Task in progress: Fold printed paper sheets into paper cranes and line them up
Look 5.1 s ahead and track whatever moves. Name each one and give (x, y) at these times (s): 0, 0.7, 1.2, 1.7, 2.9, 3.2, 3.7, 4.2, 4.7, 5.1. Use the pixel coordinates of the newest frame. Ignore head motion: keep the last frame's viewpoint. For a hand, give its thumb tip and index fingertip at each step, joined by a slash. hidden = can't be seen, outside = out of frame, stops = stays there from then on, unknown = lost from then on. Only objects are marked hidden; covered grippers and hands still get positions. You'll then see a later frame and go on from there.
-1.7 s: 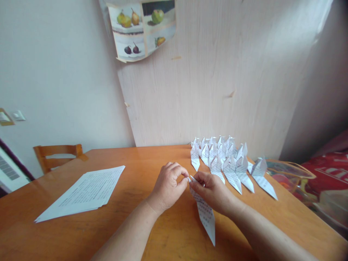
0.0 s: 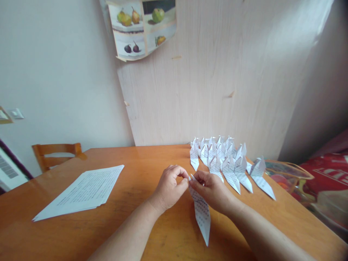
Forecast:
printed paper crane: (201, 207) (200, 205) (196, 201) (196, 199) (195, 194) (197, 181) (202, 174) stops
left hand: (185, 179)/(187, 180) (184, 179)/(186, 179) (186, 179)/(187, 179) (194, 193)/(193, 187) (194, 192)/(197, 191) (194, 179)/(197, 177) (198, 172)/(198, 172) (199, 174)/(197, 174) (199, 174)/(196, 174) (197, 172)/(194, 169)
right hand: (192, 182)/(196, 189) (192, 182)/(196, 189) (191, 180)/(195, 187) (205, 163)/(203, 167) (226, 151)/(222, 155) (230, 149)/(226, 154) (233, 148)/(228, 153) (232, 148)/(228, 154) stops

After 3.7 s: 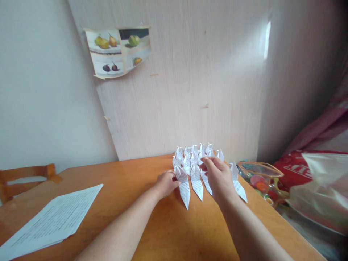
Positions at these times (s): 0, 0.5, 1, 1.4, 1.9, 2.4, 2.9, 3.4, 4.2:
left hand: (180, 184)/(181, 183) (181, 186)/(180, 185) (182, 185)/(180, 185) (179, 184)/(177, 181) (155, 195)/(156, 199) (158, 203)/(157, 208) (160, 206)/(159, 211) (159, 205)/(158, 210) (158, 204)/(157, 209)
right hand: (204, 158)/(202, 163) (204, 158)/(202, 163) (203, 159)/(201, 164) (202, 159)/(200, 163) (187, 183)/(189, 189) (188, 196)/(193, 205) (188, 199)/(190, 206) (187, 199)/(189, 204) (198, 183)/(195, 186)

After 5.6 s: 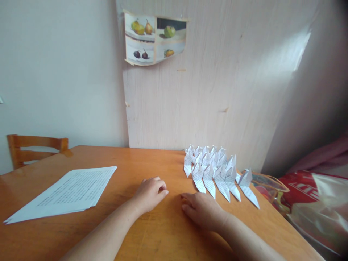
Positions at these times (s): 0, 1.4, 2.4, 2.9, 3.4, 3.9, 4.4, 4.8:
left hand: (167, 192)/(165, 193) (152, 179)/(150, 181) (103, 172)/(102, 171) (61, 192)/(48, 202) (65, 195)/(55, 203) (64, 195)/(52, 204) (63, 195)/(55, 205) (64, 196)/(57, 205)

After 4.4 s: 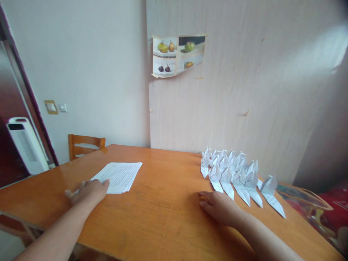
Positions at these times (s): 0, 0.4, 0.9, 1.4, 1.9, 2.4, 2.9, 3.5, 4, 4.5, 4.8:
printed paper sheet: (116, 177) (115, 176) (115, 175) (136, 177) (173, 204) (181, 202) (180, 199) (181, 201) (178, 200) stops
left hand: (107, 180)/(101, 187) (107, 180)/(102, 187) (108, 179)/(107, 183) (125, 180)/(127, 177) (160, 198)/(162, 190) (171, 199)/(172, 192) (187, 204)/(185, 188) (183, 207)/(183, 187) (180, 205)/(180, 186) stops
right hand: (204, 204)/(199, 197) (205, 204)/(199, 196) (204, 204)/(199, 197) (204, 204)/(199, 196) (205, 192)/(202, 197) (199, 206)/(199, 209) (199, 205)/(197, 207) (206, 191)/(207, 196) (214, 189)/(215, 193) (213, 190)/(214, 194) (207, 193)/(209, 201)

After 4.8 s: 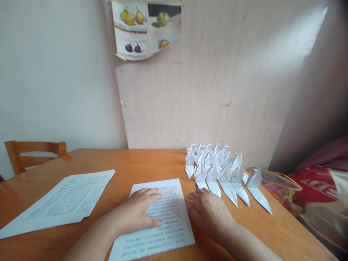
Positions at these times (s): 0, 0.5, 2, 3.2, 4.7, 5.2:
right hand: (192, 202)/(194, 210) (184, 221)/(184, 218) (187, 226)/(181, 210) stops

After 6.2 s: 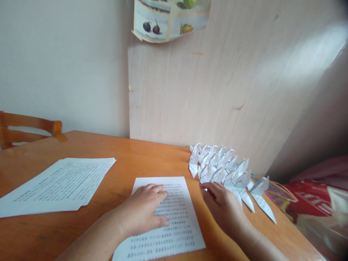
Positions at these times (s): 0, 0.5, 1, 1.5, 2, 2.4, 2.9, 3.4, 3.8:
printed paper crane: (206, 176) (206, 176) (205, 186) (200, 199) (195, 217) stops
left hand: (167, 225)/(169, 195) (170, 225)/(173, 199) (170, 225)/(174, 201) (173, 195)/(175, 187) (179, 196)/(185, 191) (187, 204)/(192, 199) (195, 205)/(199, 202) stops
right hand: (205, 192)/(200, 191) (208, 177)/(219, 159) (212, 175)/(217, 162) (212, 180)/(207, 177) (208, 187)/(203, 181) (206, 203)/(205, 205) (205, 203)/(207, 206) (201, 205)/(203, 205) (200, 205)/(203, 206)

